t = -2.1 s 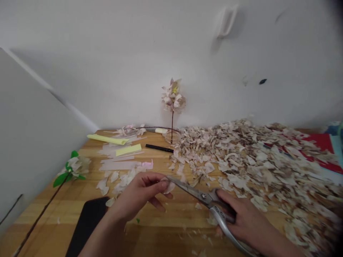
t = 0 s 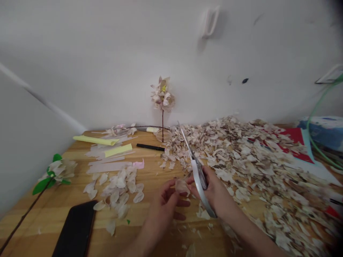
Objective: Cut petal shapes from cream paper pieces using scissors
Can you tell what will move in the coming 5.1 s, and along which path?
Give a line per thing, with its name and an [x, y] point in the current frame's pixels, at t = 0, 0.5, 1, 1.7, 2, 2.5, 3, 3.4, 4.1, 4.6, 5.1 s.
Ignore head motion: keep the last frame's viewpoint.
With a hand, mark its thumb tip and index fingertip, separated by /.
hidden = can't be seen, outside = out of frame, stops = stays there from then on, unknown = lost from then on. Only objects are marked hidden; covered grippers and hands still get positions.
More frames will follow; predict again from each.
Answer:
large silver scissors: [195, 161] [197, 161] [191, 165] [193, 170] [180, 186] [178, 189] [176, 189] [177, 190] [178, 189] [182, 185] [183, 184]
cream paper petal: [182, 187] [184, 188] [179, 188] [166, 177] [155, 171] [147, 174] [146, 176] [147, 175] [147, 175] [149, 173] [148, 171]
left hand: [183, 186]/[180, 180] [180, 190]/[185, 187] [179, 182]/[182, 189] [167, 173]/[168, 174] [154, 169]/[154, 166] [146, 169]/[148, 168] [145, 171]/[148, 171] [147, 170]/[148, 169] [148, 169]/[151, 168] [150, 168]/[153, 166] [145, 165]/[147, 167]
right hand: [187, 184]/[194, 176] [190, 184]/[196, 174] [184, 190]/[190, 179] [187, 186]/[191, 185] [180, 203]/[176, 191] [179, 210]/[181, 186] [177, 210]/[179, 188] [178, 210]/[178, 191] [180, 209]/[182, 192] [192, 200]/[189, 185] [194, 200]/[189, 185]

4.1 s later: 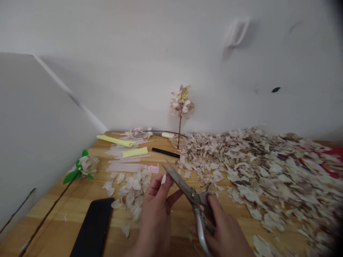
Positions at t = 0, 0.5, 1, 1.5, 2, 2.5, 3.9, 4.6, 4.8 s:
large silver scissors: [196, 200] [200, 196] [201, 196] [201, 195] [201, 197] [203, 196] [207, 196] [201, 198] [201, 198]
left hand: [170, 174]/[171, 173] [172, 173]/[174, 172] [166, 170]/[168, 172] [168, 170]/[168, 168] [169, 170]/[169, 169] [167, 170]/[170, 170] [168, 170]/[174, 172] [173, 176]/[180, 175] [174, 176]/[181, 177]
right hand: [198, 222]/[199, 204] [211, 215]/[208, 198] [214, 216]/[208, 198] [212, 215]/[209, 202] [211, 214]/[206, 200] [210, 213]/[209, 202] [210, 214]/[205, 203] [207, 218]/[205, 208] [208, 217]/[206, 210]

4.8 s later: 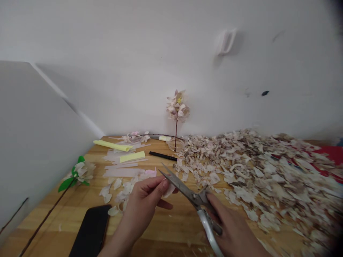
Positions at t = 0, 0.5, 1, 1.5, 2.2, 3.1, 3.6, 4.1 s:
large silver scissors: [198, 201] [199, 203] [203, 199] [209, 194] [203, 200] [204, 201] [214, 192] [202, 198]
cream paper petal: [168, 188] [168, 190] [165, 188] [173, 187] [170, 194] [170, 197] [172, 190] [171, 187]
left hand: [170, 180]/[177, 181] [170, 181]/[178, 184] [168, 181]/[175, 185] [174, 182]/[181, 183] [172, 189]/[180, 196] [171, 189]/[178, 198] [174, 183]/[182, 183] [167, 179]/[173, 180]
right hand: [205, 220]/[203, 213] [209, 221]/[206, 215] [208, 221]/[211, 215] [210, 218]/[210, 209] [218, 222]/[210, 209] [214, 224]/[213, 213] [212, 212]/[212, 206] [213, 225]/[210, 213]

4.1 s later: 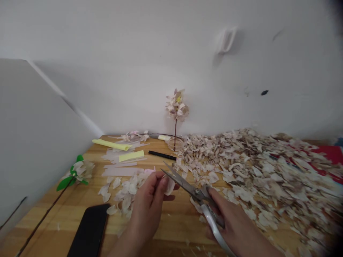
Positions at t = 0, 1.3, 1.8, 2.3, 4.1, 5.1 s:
large silver scissors: [201, 197] [201, 198] [204, 198] [206, 190] hidden [207, 208]
cream paper petal: [169, 186] [170, 187] [168, 182] [186, 193] [172, 190] [171, 192]
left hand: [166, 178]/[172, 179] [166, 179]/[174, 183] [168, 181]/[168, 176] [184, 192]/[181, 181] [174, 183]/[172, 172] [175, 187]/[179, 183]
right hand: [212, 223]/[208, 211] [206, 223]/[207, 209] [206, 222]/[197, 203] [196, 207]/[196, 204] unknown

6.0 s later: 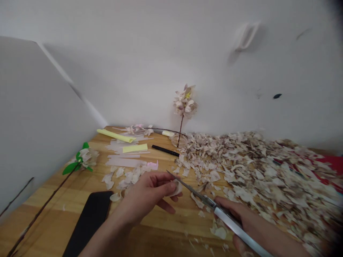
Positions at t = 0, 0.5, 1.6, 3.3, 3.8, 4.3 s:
large silver scissors: [214, 206] [215, 187] [220, 177] [197, 203] stops
cream paper petal: [176, 188] [187, 202] [199, 200] [177, 172] stops
left hand: [180, 184]/[184, 185] [194, 198]/[187, 184] [198, 198]/[194, 191] [181, 169]/[169, 164] stops
right hand: [232, 237]/[214, 219] [207, 208]/[212, 200] [204, 199]/[210, 193] [189, 235]/[185, 205] [193, 234]/[185, 202] [191, 231]/[185, 213]

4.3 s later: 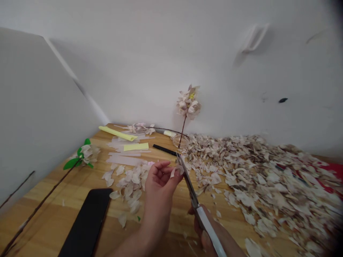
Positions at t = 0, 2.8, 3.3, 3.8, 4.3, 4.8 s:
large silver scissors: [197, 204] hidden [210, 191] [215, 184] [225, 182] [252, 196]
cream paper petal: [178, 172] [167, 163] [178, 170] [195, 189] [206, 196] [212, 202]
left hand: [181, 169]/[169, 164] [171, 159]/[172, 162] [180, 167]/[182, 165] [197, 184]/[199, 178] [202, 195]/[203, 183] [210, 205]/[212, 195]

